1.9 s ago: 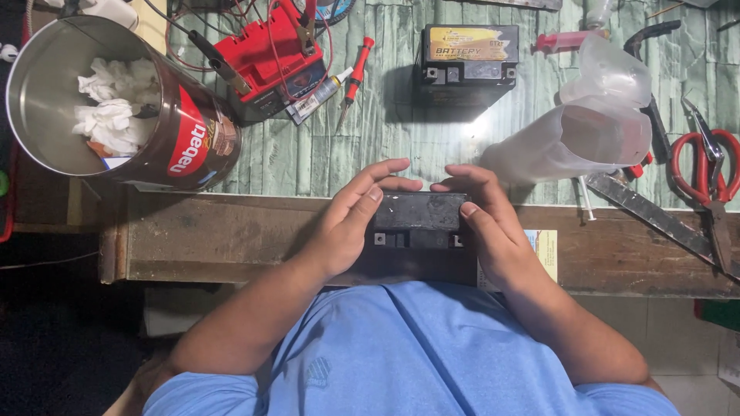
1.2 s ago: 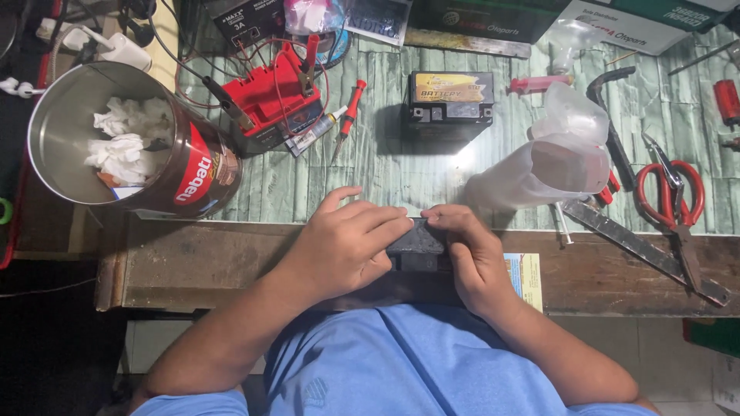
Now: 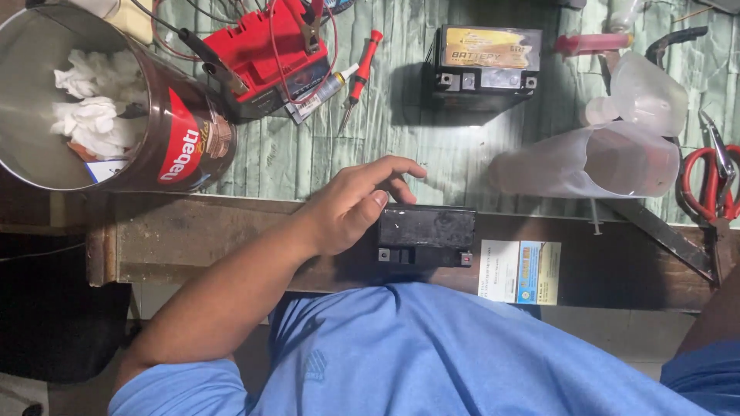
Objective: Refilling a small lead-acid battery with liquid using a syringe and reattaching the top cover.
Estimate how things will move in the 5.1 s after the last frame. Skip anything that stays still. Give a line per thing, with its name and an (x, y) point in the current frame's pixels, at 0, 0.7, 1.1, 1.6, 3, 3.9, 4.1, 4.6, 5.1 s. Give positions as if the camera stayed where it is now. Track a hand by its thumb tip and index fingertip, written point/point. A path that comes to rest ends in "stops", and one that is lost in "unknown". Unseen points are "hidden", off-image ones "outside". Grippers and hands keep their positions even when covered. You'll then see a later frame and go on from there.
left hand: (386, 194)/(423, 173) (385, 197)/(422, 171) (413, 265)/(430, 202) (418, 304)/(430, 216) (383, 213)/(412, 193) (389, 228)/(408, 191) (388, 229)/(409, 185) (409, 215)/(408, 177) (406, 233)/(408, 180)

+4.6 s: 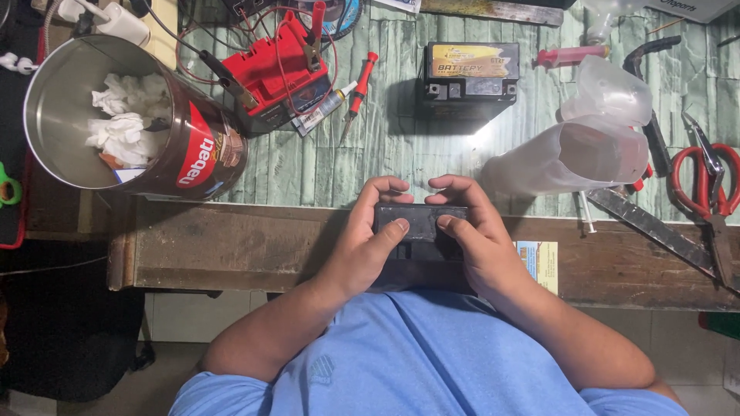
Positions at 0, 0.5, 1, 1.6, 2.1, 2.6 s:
small black battery: (420, 236) (420, 235) (407, 212) (385, 181) (390, 142) (387, 137)
left hand: (404, 217)/(403, 184) (400, 229)/(403, 185) (367, 233)/(341, 150) (396, 228)/(363, 151) (412, 186)/(377, 110) (397, 186)/(371, 111)
right hand: (442, 228)/(433, 184) (460, 226)/(441, 189) (436, 262)/(445, 184) (422, 295)/(401, 222) (552, 105)/(571, 80) (472, 72)/(467, 37)

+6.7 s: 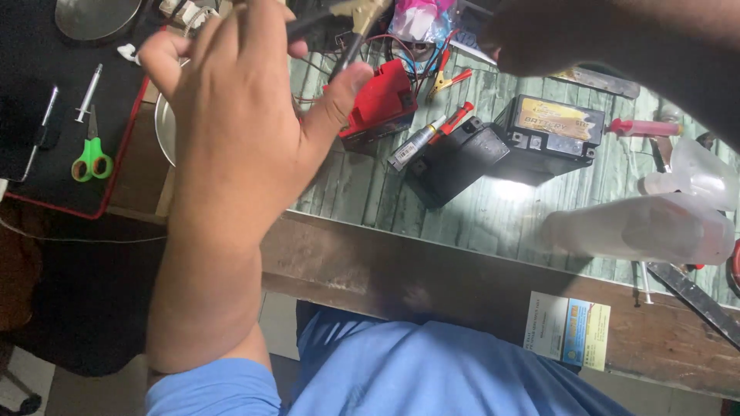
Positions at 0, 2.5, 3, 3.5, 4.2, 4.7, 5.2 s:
red-topped battery: (377, 102) hidden hidden (686, 121) (651, 141) (648, 143) (632, 152)
black-handled alligator clamp: (353, 21) (266, 107) (268, 107) (287, 110) (289, 107) (314, 146) (355, 158)
left hand: (368, 68)/(293, 52) (286, 164)/(237, 114) (294, 164)/(240, 114) (305, 164)/(250, 119) (310, 161)/(252, 119) (330, 195)/(278, 144) (362, 207)/(311, 150)

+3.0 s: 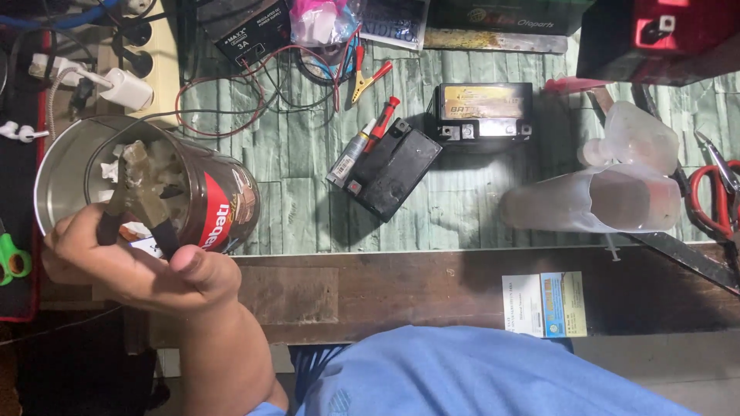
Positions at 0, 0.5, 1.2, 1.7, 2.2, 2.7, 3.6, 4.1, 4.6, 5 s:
small black battery: (393, 170) (393, 170) (393, 170) (393, 170) (393, 170) (377, 187) (288, 171) (285, 175) (285, 175) (293, 172)
red-topped battery: hidden (612, 79) (582, 109) (576, 115) (573, 123) stops
black-handled alligator clamp: (136, 196) (165, 188) (167, 184) (213, 216) (267, 214) (221, 201) (231, 206) (241, 192) (235, 190) (233, 192)
left hand: (178, 260)/(113, 205) (196, 251)/(133, 203) (202, 246)/(134, 202) (241, 271)/(176, 221) (289, 265)/(217, 216) (255, 258)/(178, 210) (253, 269)/(189, 209) (259, 257)/(194, 199) (258, 254)/(193, 198) (256, 251)/(190, 198)

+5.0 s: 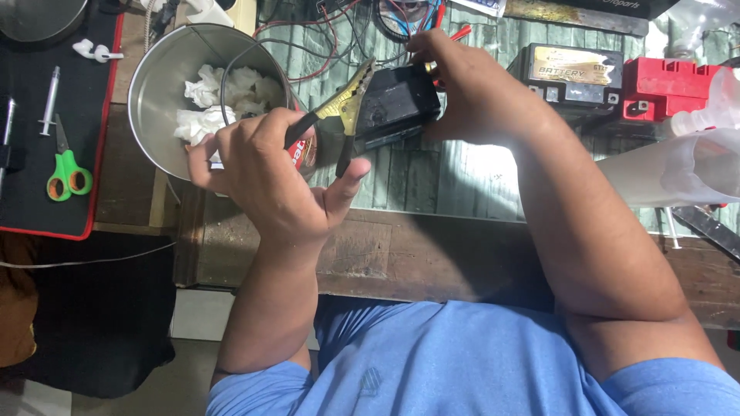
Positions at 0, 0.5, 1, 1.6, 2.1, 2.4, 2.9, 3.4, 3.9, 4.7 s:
small black battery: (395, 104) (374, 78) (361, 72) (364, 67) stops
black-handled alligator clamp: (343, 110) (346, 109) (342, 108) (347, 110) (421, 121) (403, 102) (390, 92) (377, 88) (368, 89) (355, 90)
red-handled alligator clamp: (446, 32) (446, 32) (446, 32) (446, 32) (446, 32) (445, 38) (434, 36) (440, 46) (494, 19) outside
left hand: (362, 170)/(293, 116) (363, 172)/(295, 114) (362, 172)/(293, 114) (366, 174)/(299, 121) (423, 176)/(373, 124) (409, 151)/(361, 108) (399, 139)/(349, 100) (385, 135)/(340, 99) (379, 145)/(335, 98) (366, 144)/(325, 98)
right hand: (426, 133)/(413, 53) (366, 151)/(406, 49) (362, 128)/(412, 4) (334, 119)/(416, 18) (415, 107)/(435, 45) (476, 69)/(458, 34) (472, 54)/(450, 16) (504, 57)/(476, 52) (543, 16)/(520, 1) outside

